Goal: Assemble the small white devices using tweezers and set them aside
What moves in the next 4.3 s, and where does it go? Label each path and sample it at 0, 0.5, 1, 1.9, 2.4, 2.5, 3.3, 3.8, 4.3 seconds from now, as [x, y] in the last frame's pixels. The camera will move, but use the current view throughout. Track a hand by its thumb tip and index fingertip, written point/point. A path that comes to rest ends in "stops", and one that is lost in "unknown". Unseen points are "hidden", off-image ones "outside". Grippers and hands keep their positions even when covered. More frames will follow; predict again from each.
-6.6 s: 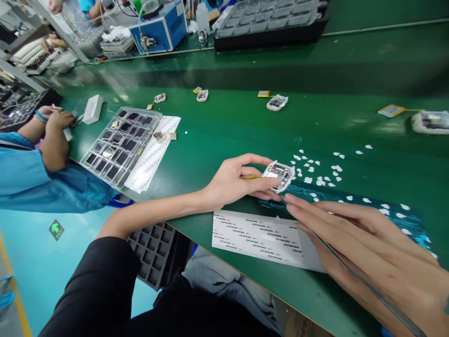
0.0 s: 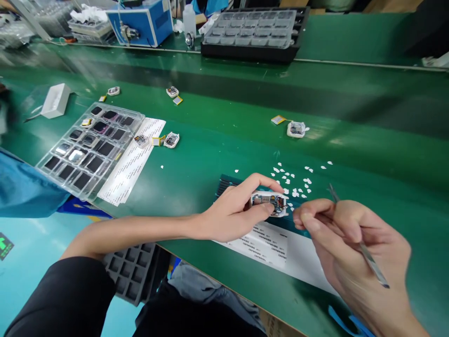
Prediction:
small white device with battery: [269, 203] [273, 208] [269, 209] [267, 212] [266, 218] [266, 218] [264, 215] [269, 217] [274, 222]
metal tweezers: [359, 240] [365, 242] [348, 241] [322, 238] [338, 232] [336, 237] [331, 230] [322, 239] hidden
left hand: [276, 207]/[278, 196] [277, 211]/[280, 200] [271, 215]/[279, 195] [267, 214]/[278, 206] [269, 217]/[272, 214] [271, 217]/[271, 215] [267, 212]/[270, 210] [266, 222]/[277, 205] [271, 227]/[282, 216]
right hand: [297, 216]/[345, 245] [301, 214]/[337, 241] unknown

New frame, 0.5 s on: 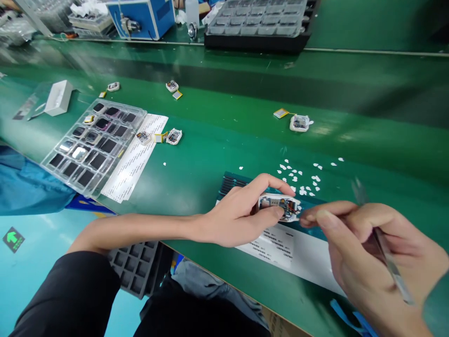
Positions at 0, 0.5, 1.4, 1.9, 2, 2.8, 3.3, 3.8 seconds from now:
small white device with battery: [280, 207] [276, 208] [273, 211] [272, 217] [273, 217] [270, 214] [276, 216] [281, 222]
metal tweezers: [382, 245] [362, 243] [333, 239] [350, 232] [348, 238] [344, 231] [333, 240] hidden
left hand: [285, 210]/[287, 198] [278, 214]/[286, 194] [273, 213]/[285, 205] [276, 216]/[279, 214] [277, 216]/[278, 214] [273, 211]/[277, 209] [272, 221]/[284, 203] [277, 226]/[289, 215]

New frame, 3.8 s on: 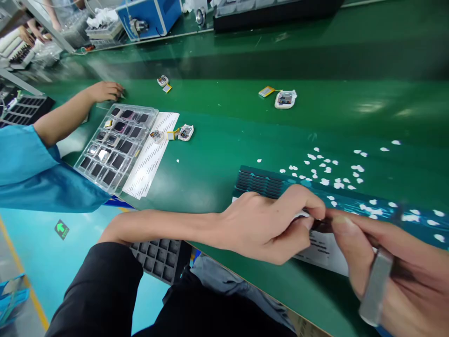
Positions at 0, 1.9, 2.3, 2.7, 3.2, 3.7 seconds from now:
small white device with battery: [310, 220] [304, 220] [308, 223] [311, 224] [321, 229] hidden
metal tweezers: hidden [404, 257] [385, 258] [384, 250] [437, 268] [419, 246]
left hand: [305, 225]/[320, 212] [313, 219]/[313, 201] [311, 222]/[316, 203] [311, 227]/[320, 202] [329, 232]/[330, 207] [311, 254]/[321, 252]

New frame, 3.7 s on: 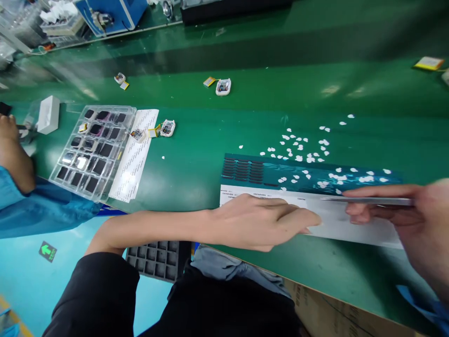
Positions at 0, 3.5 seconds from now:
left hand: [292, 225]/[301, 222] [284, 144]/[277, 156]
right hand: [421, 184]/[343, 203] [317, 191]/[304, 189]

